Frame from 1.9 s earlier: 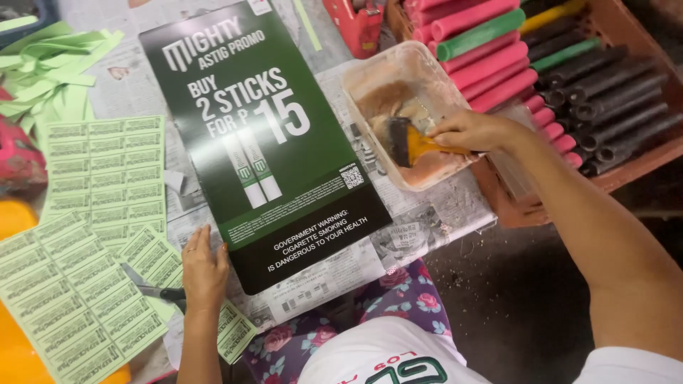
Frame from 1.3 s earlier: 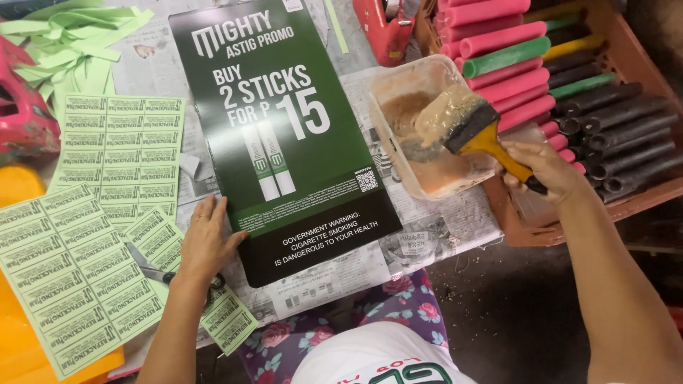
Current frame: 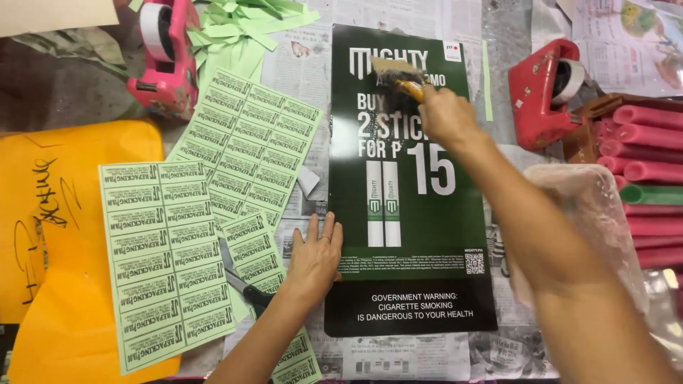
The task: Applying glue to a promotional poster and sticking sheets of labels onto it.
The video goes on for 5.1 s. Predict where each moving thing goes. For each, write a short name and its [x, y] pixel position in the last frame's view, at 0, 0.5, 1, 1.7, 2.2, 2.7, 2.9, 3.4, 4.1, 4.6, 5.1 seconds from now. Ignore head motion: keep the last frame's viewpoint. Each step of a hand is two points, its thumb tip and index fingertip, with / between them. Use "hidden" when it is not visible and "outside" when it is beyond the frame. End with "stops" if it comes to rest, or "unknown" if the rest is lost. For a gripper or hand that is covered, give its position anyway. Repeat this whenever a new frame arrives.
paintbrush with yellow handle: [410, 85] [398, 129] [366, 62] [437, 108] [391, 68] [457, 86] [465, 164] [429, 85] [455, 196] [401, 215] [385, 276]
left hand: [336, 277]/[338, 226] [338, 278]/[338, 225] [342, 281]/[340, 222] [343, 281]/[341, 222] [336, 284]/[336, 225] [334, 283]/[334, 224] [336, 281]/[334, 223] [325, 281]/[330, 226] [328, 273]/[334, 228] [344, 310]/[342, 303] [340, 350]/[336, 315]
right hand: [421, 108]/[427, 100] [417, 163]/[415, 136] [373, 82]/[370, 87] [455, 133]/[449, 135] [395, 88]/[402, 72] [470, 106]/[467, 93] [480, 175]/[473, 173] [439, 104]/[440, 95] [464, 212]/[464, 201] [431, 247]/[422, 226] [410, 300]/[395, 279]

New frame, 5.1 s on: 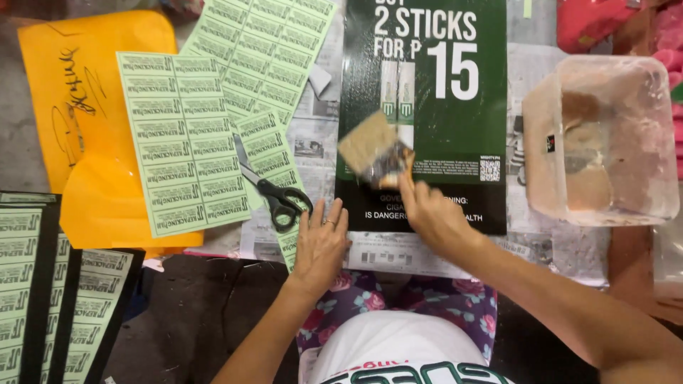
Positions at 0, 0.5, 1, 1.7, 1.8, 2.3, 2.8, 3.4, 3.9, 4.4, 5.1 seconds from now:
paintbrush with yellow handle: [395, 173] [405, 147] [417, 227] [435, 131] [432, 180] [480, 88] [486, 255] [527, 233] [640, 194] [607, 186] [621, 188]
left hand: [348, 244]/[345, 211] [344, 250]/[342, 223] [340, 250]/[339, 226] [345, 255]/[341, 227] [346, 256]/[341, 228] [345, 258]/[342, 226] [347, 260]/[344, 228] [342, 253]/[342, 231] [344, 240]/[346, 234] [228, 235]/[224, 238] [302, 95]/[284, 85]
right hand: [418, 198]/[404, 176] [423, 175]/[413, 150] [457, 253]/[433, 233] [452, 163]/[455, 141] [459, 214]/[454, 187] [496, 112]/[497, 99] [514, 296]/[509, 266] [589, 274]/[560, 253] [677, 242]/[669, 211] [601, 210]/[600, 188] [429, 256]/[418, 228]

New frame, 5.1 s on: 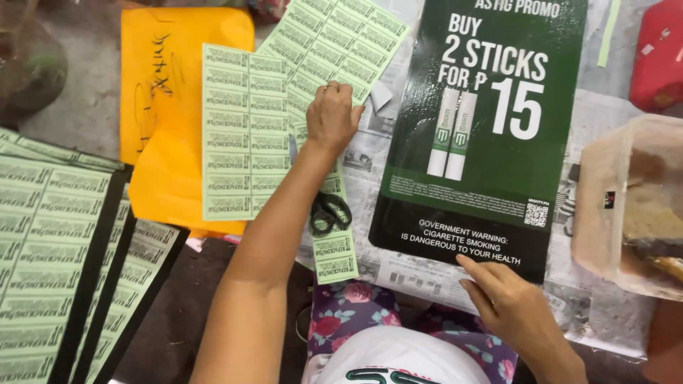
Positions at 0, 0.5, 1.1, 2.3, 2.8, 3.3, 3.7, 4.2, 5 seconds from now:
green three-column label sheet: [333, 51] [333, 38] [337, 26] outside [525, 1] [509, 2] [504, 1] [506, 3] [501, 28]
left hand: [362, 107]/[347, 95] [350, 89]/[351, 95] [348, 73]/[342, 81] outside [459, 9]/outside [445, 8]/outside [480, 2]/outside [480, 11]/outside [359, 42]/[355, 39]
right hand: [465, 287]/[458, 257] [504, 286]/[500, 251] [498, 283]/[493, 254] outside [580, 19]/[593, 7] [565, 16]/[588, 2] outside outside [490, 43]/[506, 16]

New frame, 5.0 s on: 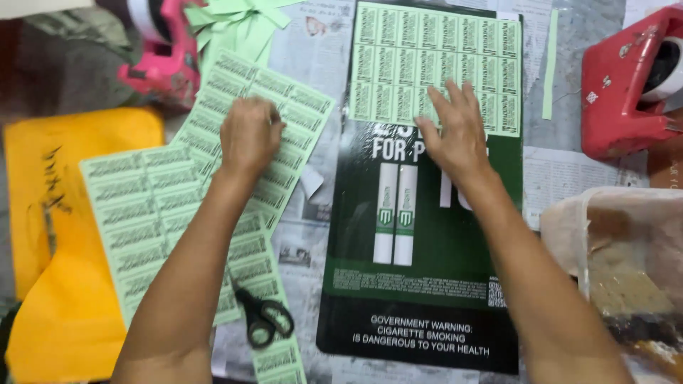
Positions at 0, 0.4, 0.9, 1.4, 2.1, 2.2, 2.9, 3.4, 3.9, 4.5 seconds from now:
green three-column label sheet: [259, 133] [259, 133] [228, 134] [222, 141] [225, 136] [228, 133] [219, 138] [222, 141] [225, 140] [203, 131]
left hand: [281, 126]/[275, 124] [299, 185]/[282, 181] [258, 175]/[261, 186] [264, 176]/[257, 185] [267, 184]/[258, 183] [271, 187]/[259, 181] [271, 177]/[260, 168] [272, 176]/[263, 166] [270, 177]/[261, 168] [228, 162]/[229, 164]
right hand: [418, 121]/[431, 90] [385, 381]/[381, 344] outside outside [274, 152]/[287, 136] [271, 146]/[287, 132] [272, 154]/[277, 137] [265, 157]/[274, 139] [267, 159]/[278, 139] [291, 162]/[291, 136]

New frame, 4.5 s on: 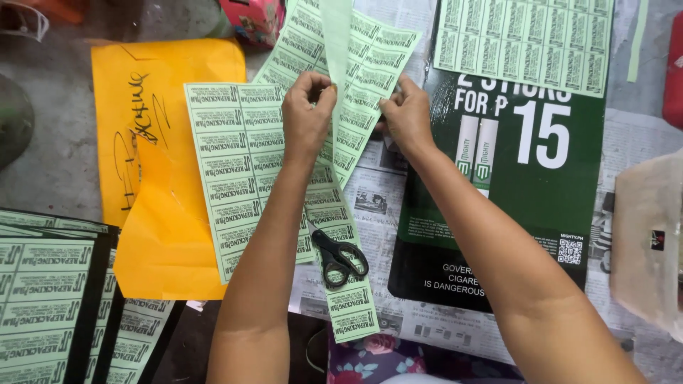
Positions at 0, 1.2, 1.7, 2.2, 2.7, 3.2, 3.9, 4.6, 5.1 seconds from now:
green three-column label sheet: [315, 53] [362, 12] [383, 47] [424, 116] [542, 135] [543, 140] [537, 142] [531, 147] [534, 148]
left hand: [334, 89]/[334, 91] [233, 91]/[196, 93] unknown
right hand: [380, 101]/[382, 74] outside/[646, 23] [436, 84]/[454, 70] [469, 112]/[435, 29] [609, 167]/[620, 145] [613, 172]/[635, 139] [527, 125]/[562, 97] [522, 136]/[551, 104] [523, 136]/[552, 105]

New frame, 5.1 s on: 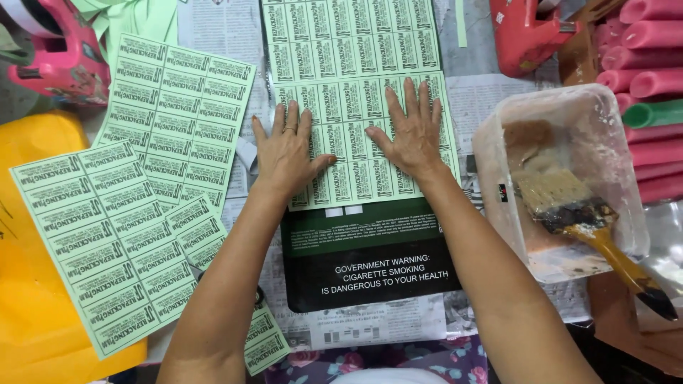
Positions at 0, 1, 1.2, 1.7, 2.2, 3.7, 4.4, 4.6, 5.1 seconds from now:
green two-column label sheet: [102, 245] [102, 245] [102, 245] [102, 245] [102, 245] [102, 245] [26, 319] outside [357, 284]
left hand: [335, 156]/[308, 112] [328, 156]/[300, 112] [321, 154]/[294, 109] [309, 204]/[297, 153] [305, 210]/[298, 181] [153, 373]/[165, 363] outside outside [265, 316]/[262, 310]
right hand: [366, 127]/[388, 90] [383, 113]/[393, 87] [391, 121]/[394, 99] [345, 164]/[356, 127] [429, 191]/[433, 171] [354, 312]/[345, 298] [322, 356]/[308, 343] [297, 332]/[305, 257] [446, 275]/[462, 245]

